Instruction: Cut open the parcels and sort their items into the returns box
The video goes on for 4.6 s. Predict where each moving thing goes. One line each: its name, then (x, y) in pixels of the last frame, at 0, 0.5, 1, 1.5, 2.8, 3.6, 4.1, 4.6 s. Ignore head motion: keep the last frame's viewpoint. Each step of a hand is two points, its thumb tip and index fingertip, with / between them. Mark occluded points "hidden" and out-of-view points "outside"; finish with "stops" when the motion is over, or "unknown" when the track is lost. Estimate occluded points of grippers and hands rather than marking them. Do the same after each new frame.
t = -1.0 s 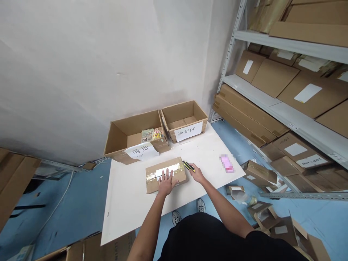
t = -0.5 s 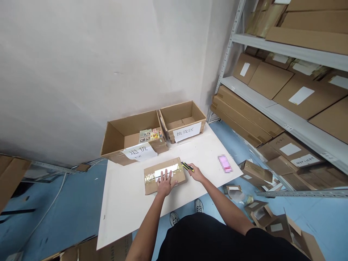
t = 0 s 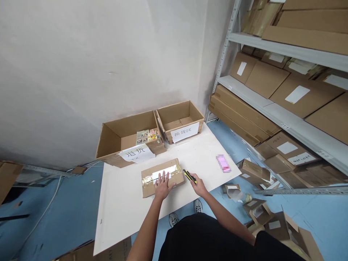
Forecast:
small taped cardboard parcel: (163, 178) (163, 176) (163, 176) (163, 177) (172, 168) (174, 173) (174, 172) hidden
black and yellow utility knife: (190, 176) (187, 171) (189, 176) (184, 170) (191, 159) (195, 164) stops
left hand: (174, 181)/(169, 172) (175, 181)/(169, 171) (174, 181)/(169, 171) (166, 181)/(159, 174) (171, 186)/(172, 169) (183, 180)/(176, 169) (184, 180)/(176, 170) unknown
right hand: (191, 180)/(189, 174) (189, 174)/(186, 169) (190, 179)/(187, 173) (179, 177)/(185, 166) (186, 167)/(191, 155) (196, 167)/(195, 161) stops

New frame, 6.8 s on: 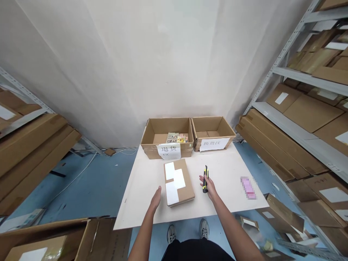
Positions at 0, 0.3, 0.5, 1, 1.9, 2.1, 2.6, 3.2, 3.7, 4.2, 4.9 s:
small taped cardboard parcel: (179, 182) (173, 184) (165, 187) (148, 197) (175, 187) (176, 187) (176, 188) (176, 186) (177, 184) (173, 181) (173, 182)
black and yellow utility knife: (206, 180) (189, 185) (182, 189) (179, 193) (174, 171) (174, 173) (177, 178) (184, 198) (202, 197) (198, 171) (197, 184)
right hand: (205, 175)/(201, 176) (186, 179)/(186, 185) (180, 184)/(180, 187) (175, 189)/(178, 192) (176, 173)/(175, 166) (175, 176)/(175, 168) (173, 185)/(176, 174) (184, 208)/(183, 198) (196, 199)/(204, 192) (190, 177)/(200, 169) (197, 188)/(197, 180)

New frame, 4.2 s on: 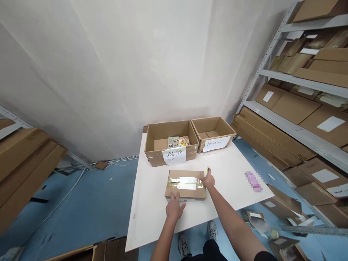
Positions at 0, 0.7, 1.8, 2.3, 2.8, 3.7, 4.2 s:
small taped cardboard parcel: (186, 185) (186, 186) (186, 186) (186, 186) (187, 186) (193, 187) (179, 187)
black and yellow utility knife: (208, 171) (210, 184) (208, 181) (211, 191) (210, 189) (208, 188) (194, 168)
left hand: (183, 203)/(178, 193) (192, 196)/(187, 185) (192, 196)/(188, 185) (192, 196)/(188, 185) (178, 183)/(175, 175) (186, 191)/(185, 182) (182, 201)/(178, 194)
right hand: (201, 178)/(209, 169) (212, 188)/(209, 180) (209, 185)/(207, 178) (214, 195)/(210, 187) (202, 190)/(212, 185) (201, 193)/(209, 184) (191, 182)/(193, 165)

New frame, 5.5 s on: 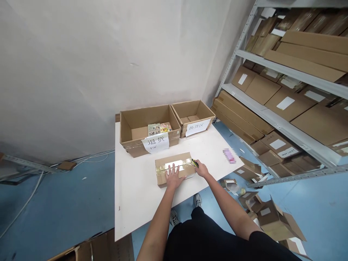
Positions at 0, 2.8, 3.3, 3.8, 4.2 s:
black and yellow utility knife: (195, 164) (209, 163) stops
right hand: (197, 167)/(194, 161) (176, 157)/(177, 148) stops

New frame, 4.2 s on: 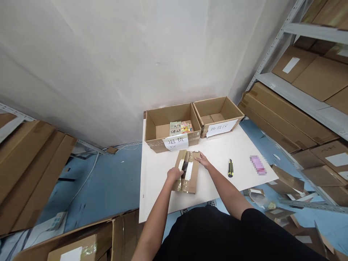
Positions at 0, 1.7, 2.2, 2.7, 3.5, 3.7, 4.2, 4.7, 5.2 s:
small taped cardboard parcel: (186, 172) (187, 172) (186, 173) (182, 176) (185, 181) (185, 181) (185, 178) (184, 177) (167, 175)
white foam wrapping sheet: hidden (180, 173) (180, 173) (178, 173) (181, 170) (181, 170) (180, 177) (178, 178) (175, 168)
left hand: (182, 172)/(178, 174) (170, 185)/(172, 185) (168, 188)/(165, 177) (175, 192)/(175, 199) (179, 204)/(179, 202) (179, 202)/(180, 202) (180, 202)/(180, 202) (180, 200)/(179, 201) (160, 198)/(161, 200)
right hand: (195, 158)/(197, 151) (198, 174)/(196, 167) (202, 175)/(207, 167) (187, 177)/(184, 171) (180, 175)/(176, 169) (180, 176)/(177, 169) (183, 183)/(178, 172) (182, 183)/(175, 171) (184, 172)/(184, 155)

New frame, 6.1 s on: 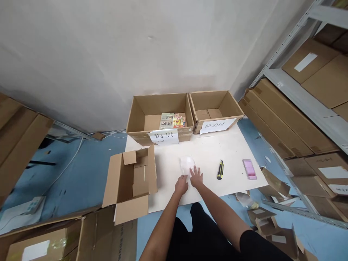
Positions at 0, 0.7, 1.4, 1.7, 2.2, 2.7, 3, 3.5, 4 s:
white foam wrapping sheet: (188, 166) (182, 168) (183, 167) (188, 169) (185, 170) (186, 168) (196, 167) (204, 165) (204, 165)
left hand: (186, 183)/(188, 176) (169, 182)/(169, 181) (178, 186)/(179, 175) (179, 187)/(179, 175) (179, 188)/(179, 175) (179, 188)/(179, 175) (178, 184)/(178, 175) (185, 173)/(185, 171) (190, 171)/(190, 167)
right hand: (192, 179)/(191, 169) (188, 175)/(188, 168) (197, 167)/(196, 168) (208, 166)/(207, 164) (188, 175)/(187, 170) (199, 167)/(197, 166) (216, 169)/(216, 165) (197, 183)/(191, 172) (198, 171)/(198, 163)

